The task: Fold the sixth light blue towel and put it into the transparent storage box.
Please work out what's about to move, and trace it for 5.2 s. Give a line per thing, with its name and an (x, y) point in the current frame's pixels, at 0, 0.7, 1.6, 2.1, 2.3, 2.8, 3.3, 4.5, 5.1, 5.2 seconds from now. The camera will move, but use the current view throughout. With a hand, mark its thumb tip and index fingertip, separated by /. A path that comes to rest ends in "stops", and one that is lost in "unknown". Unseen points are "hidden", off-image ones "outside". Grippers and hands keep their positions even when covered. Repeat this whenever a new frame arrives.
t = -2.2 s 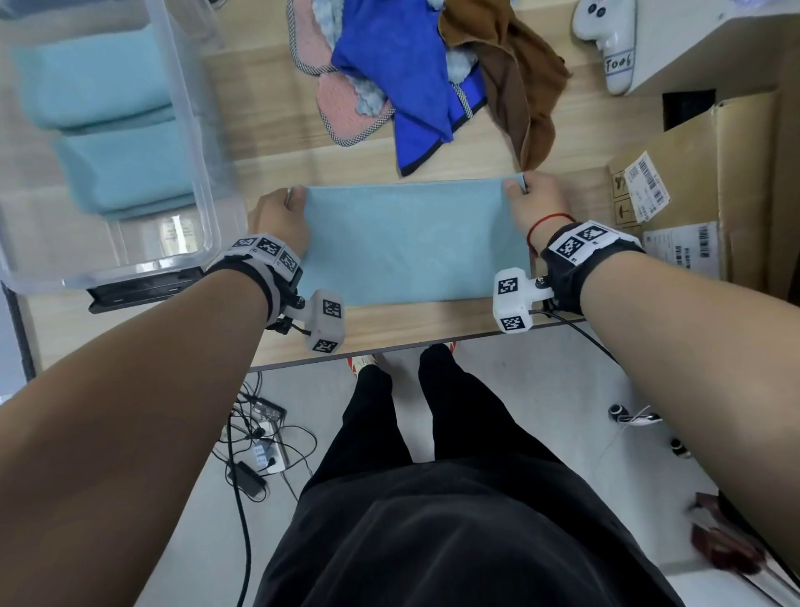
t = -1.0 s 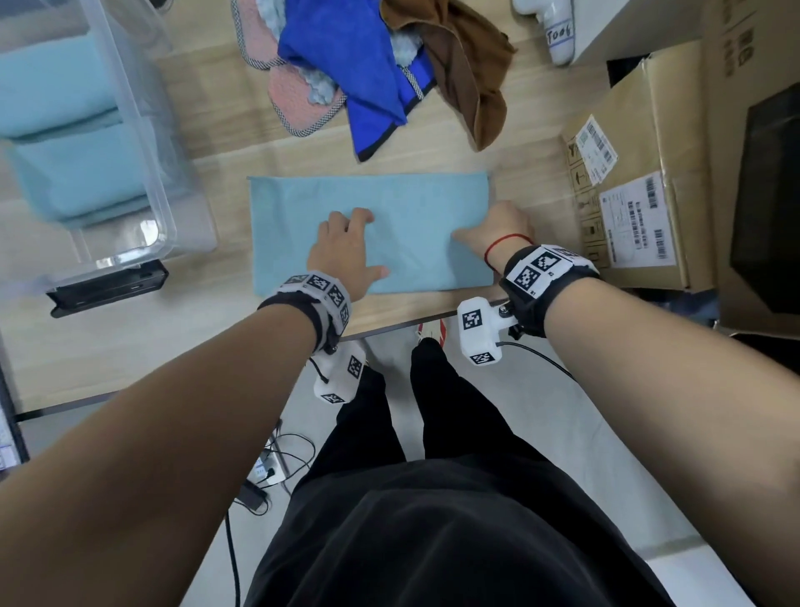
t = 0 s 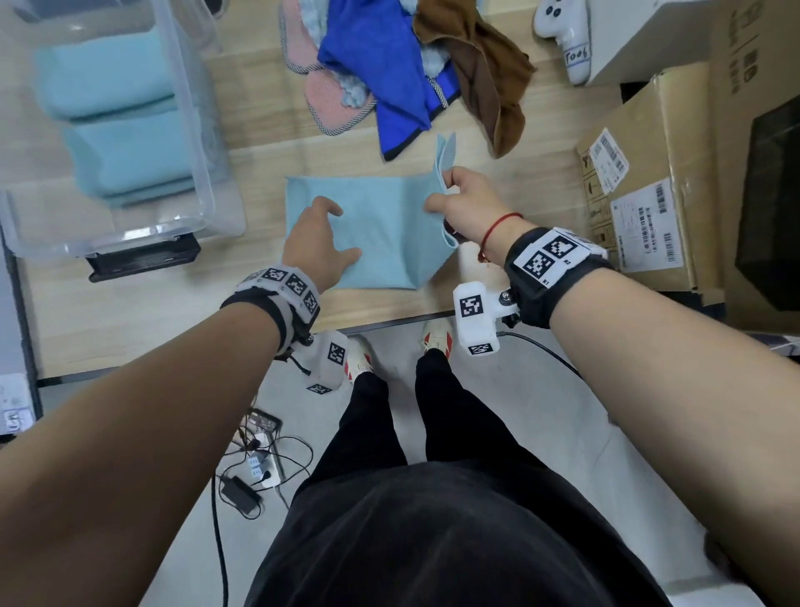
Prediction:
light blue towel: (381, 229) (339, 211) (347, 233) (343, 233) (349, 231) (388, 233) (403, 230) (402, 213) (405, 206) (405, 205)
left hand: (357, 250)/(337, 217) (330, 289)/(317, 250) (310, 256)/(292, 245) (296, 250)/(284, 241) (299, 239)/(280, 231) (341, 263)/(333, 242) (374, 270)/(373, 212) (364, 225)/(356, 239) (362, 202)/(361, 210) (361, 195)/(358, 214)
right hand: (426, 205)/(437, 196) (301, 227)/(302, 219) (385, 236)/(388, 223) (383, 297)/(365, 239) (383, 302)/(374, 239) (406, 269)/(422, 253) (416, 269)/(437, 251) (424, 238)/(435, 218) (444, 174)/(446, 196) (445, 171)/(447, 193)

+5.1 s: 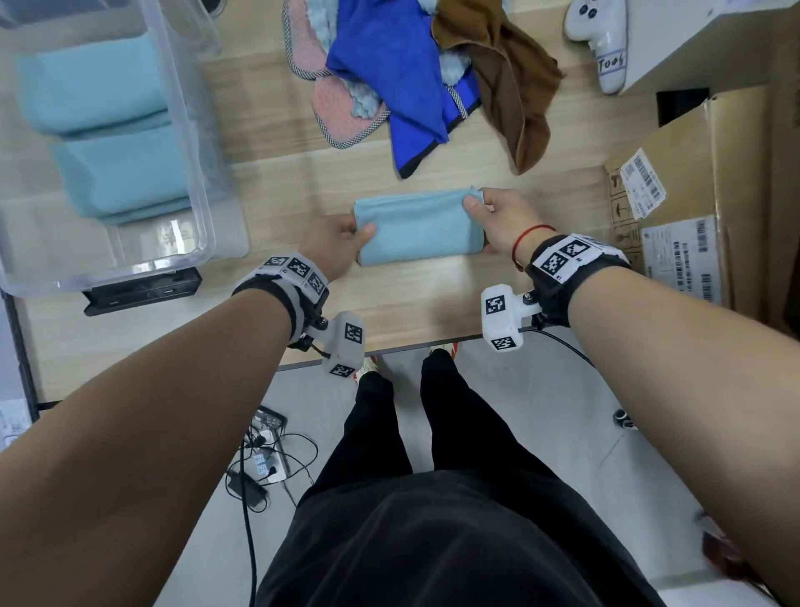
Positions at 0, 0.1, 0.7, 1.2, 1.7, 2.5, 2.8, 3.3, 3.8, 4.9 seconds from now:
light blue towel: (419, 227) (419, 225) (408, 222) (413, 222) (422, 228) (408, 246) (283, 219) outside (57, 162) (95, 161)
left hand: (373, 223)/(371, 228) (371, 216)/(368, 232) (371, 208)/(365, 230) (369, 212)/(353, 219) (401, 211)/(371, 203) (375, 225)/(375, 216) (196, 196)/(212, 192) outside outside (26, 156)/(76, 170)
right hand: (462, 196)/(462, 215) (463, 191)/(462, 210) (420, 195)/(418, 169) (435, 230)/(452, 180) (432, 237)/(451, 184) (422, 246)/(436, 233) (343, 192)/(361, 182) (105, 96)/(127, 92) (144, 120)/(159, 114) (162, 144)/(172, 143)

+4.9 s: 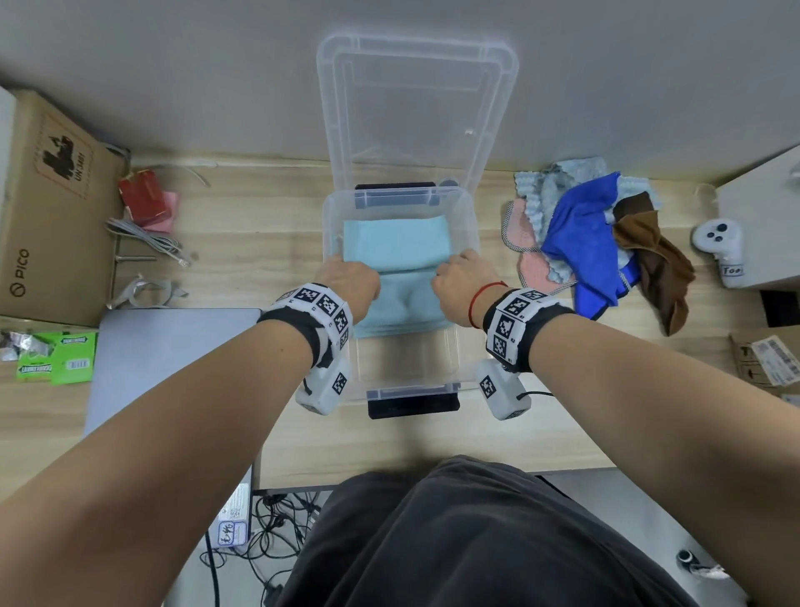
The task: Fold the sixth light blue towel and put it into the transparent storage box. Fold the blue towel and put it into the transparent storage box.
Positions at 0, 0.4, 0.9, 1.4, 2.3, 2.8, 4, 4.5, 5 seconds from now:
light blue towel: (402, 302) (516, 346) stops
royal blue towel: (585, 233) (585, 233) (585, 233) (582, 232) (650, 237) (635, 267) (648, 307) (629, 303) (690, 274)
left hand: (347, 290)/(368, 301) (358, 283)/(362, 283) (515, 243)/(520, 251) (566, 266)/(568, 265) (665, 237)/(639, 219) (613, 276)/(608, 294) (632, 289)/(611, 290) (651, 241)/(640, 245) (657, 272)/(645, 282)
right hand: (447, 294)/(444, 291) (455, 286)/(444, 287) (609, 272)/(616, 246) (616, 285)/(626, 264) (710, 180)/(711, 178) (781, 207)/(753, 204) (797, 316)/(788, 294) (767, 272)/(789, 281) outside

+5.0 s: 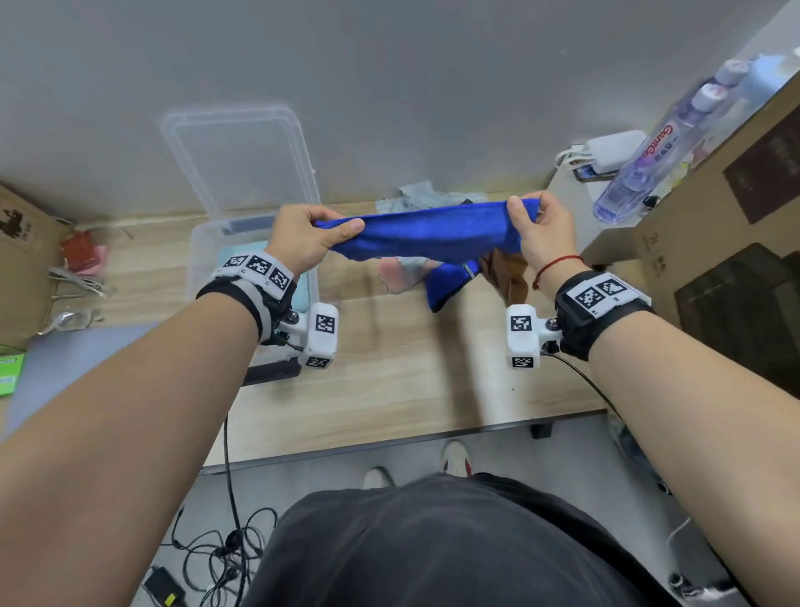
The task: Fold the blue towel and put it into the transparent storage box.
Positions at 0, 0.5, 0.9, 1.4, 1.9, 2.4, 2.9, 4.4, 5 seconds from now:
royal blue towel: (428, 233) (422, 366) (420, 364) (420, 358) (421, 355) (419, 353) (422, 353) (399, 364) (402, 364)
left hand: (362, 223)/(350, 230) (382, 377)/(369, 384) (361, 359)/(361, 367) (354, 338)/(356, 347) (346, 337)/(351, 343) (398, 356)/(386, 328) (433, 384)/(427, 340) (390, 380)/(380, 369) (384, 389)/(375, 352)
right hand: (511, 198)/(515, 208) (496, 366)/(501, 374) (482, 343)/(481, 343) (470, 318)/(472, 320) (469, 308)/(479, 316) (456, 334)/(481, 325) (463, 340)/(478, 348) (398, 347)/(392, 333) (394, 342)/(396, 331)

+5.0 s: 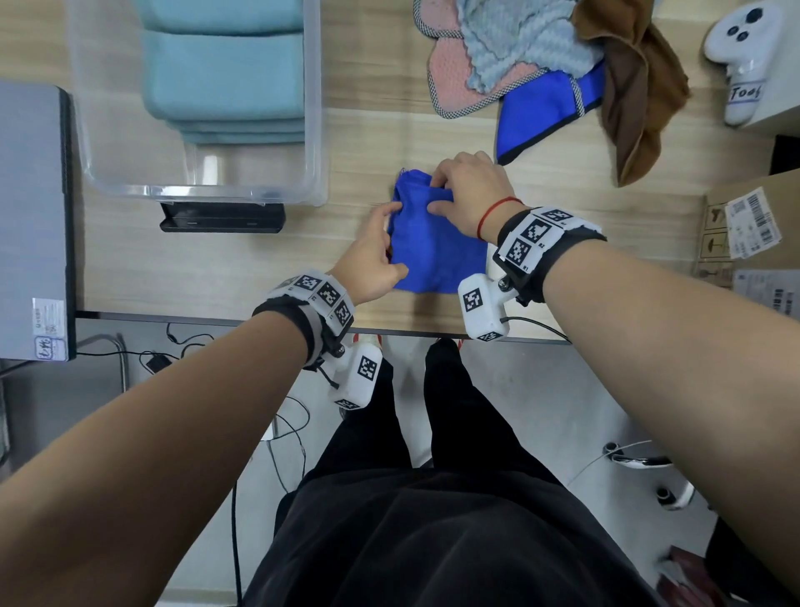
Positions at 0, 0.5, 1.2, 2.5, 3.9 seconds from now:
royal blue towel: (435, 235) (441, 231) (443, 229) (438, 261) (441, 249)
left hand: (403, 267)/(399, 209) (402, 255)/(387, 229) (399, 277)/(416, 265) (413, 249)/(399, 266) (395, 234)/(379, 262)
right hand: (430, 200)/(436, 181) (446, 177)/(458, 173) (433, 303)/(450, 265) (448, 292)/(457, 257) (479, 223)/(496, 242)

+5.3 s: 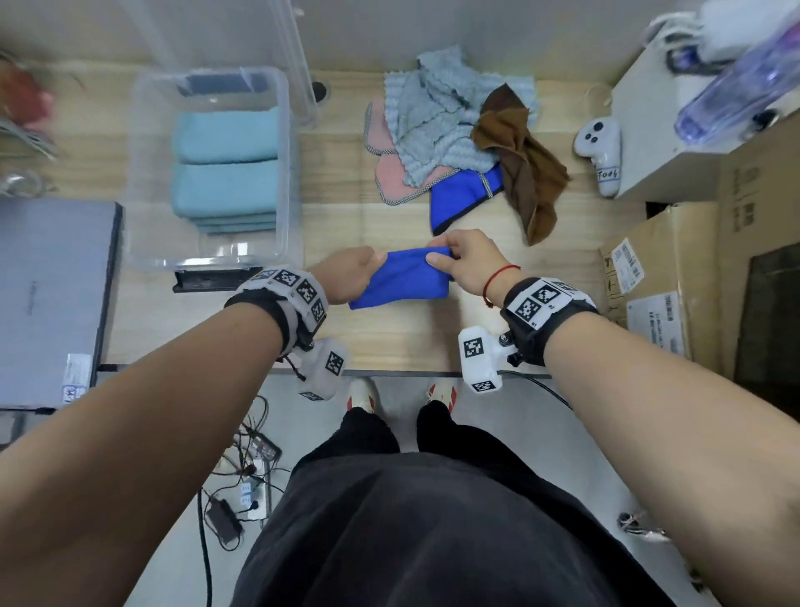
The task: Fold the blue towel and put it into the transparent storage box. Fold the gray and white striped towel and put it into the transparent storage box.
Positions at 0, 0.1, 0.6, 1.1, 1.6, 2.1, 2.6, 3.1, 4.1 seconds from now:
royal blue towel: (402, 277) (380, 258) (229, 195) (245, 254) (255, 253) stops
gray and white striped towel: (440, 115) (440, 115) (440, 115) (440, 115) (440, 115) (440, 115) (437, 115) (440, 123) (432, 69)
left hand: (381, 250)/(367, 277) (354, 233)/(340, 256) (175, 180)/(179, 178) (183, 238)/(161, 223) (182, 218)/(202, 225) (213, 143)/(214, 151) (322, 118)/(326, 128) (393, 132)/(398, 121) outside
right hand: (427, 257)/(425, 253) (406, 240)/(404, 237) (245, 171)/(246, 167) (260, 224)/(260, 228) (257, 214)/(265, 206) (257, 144)/(261, 150) (416, 162)/(423, 141) (441, 143)/(436, 142) (415, 65)/(441, 20)

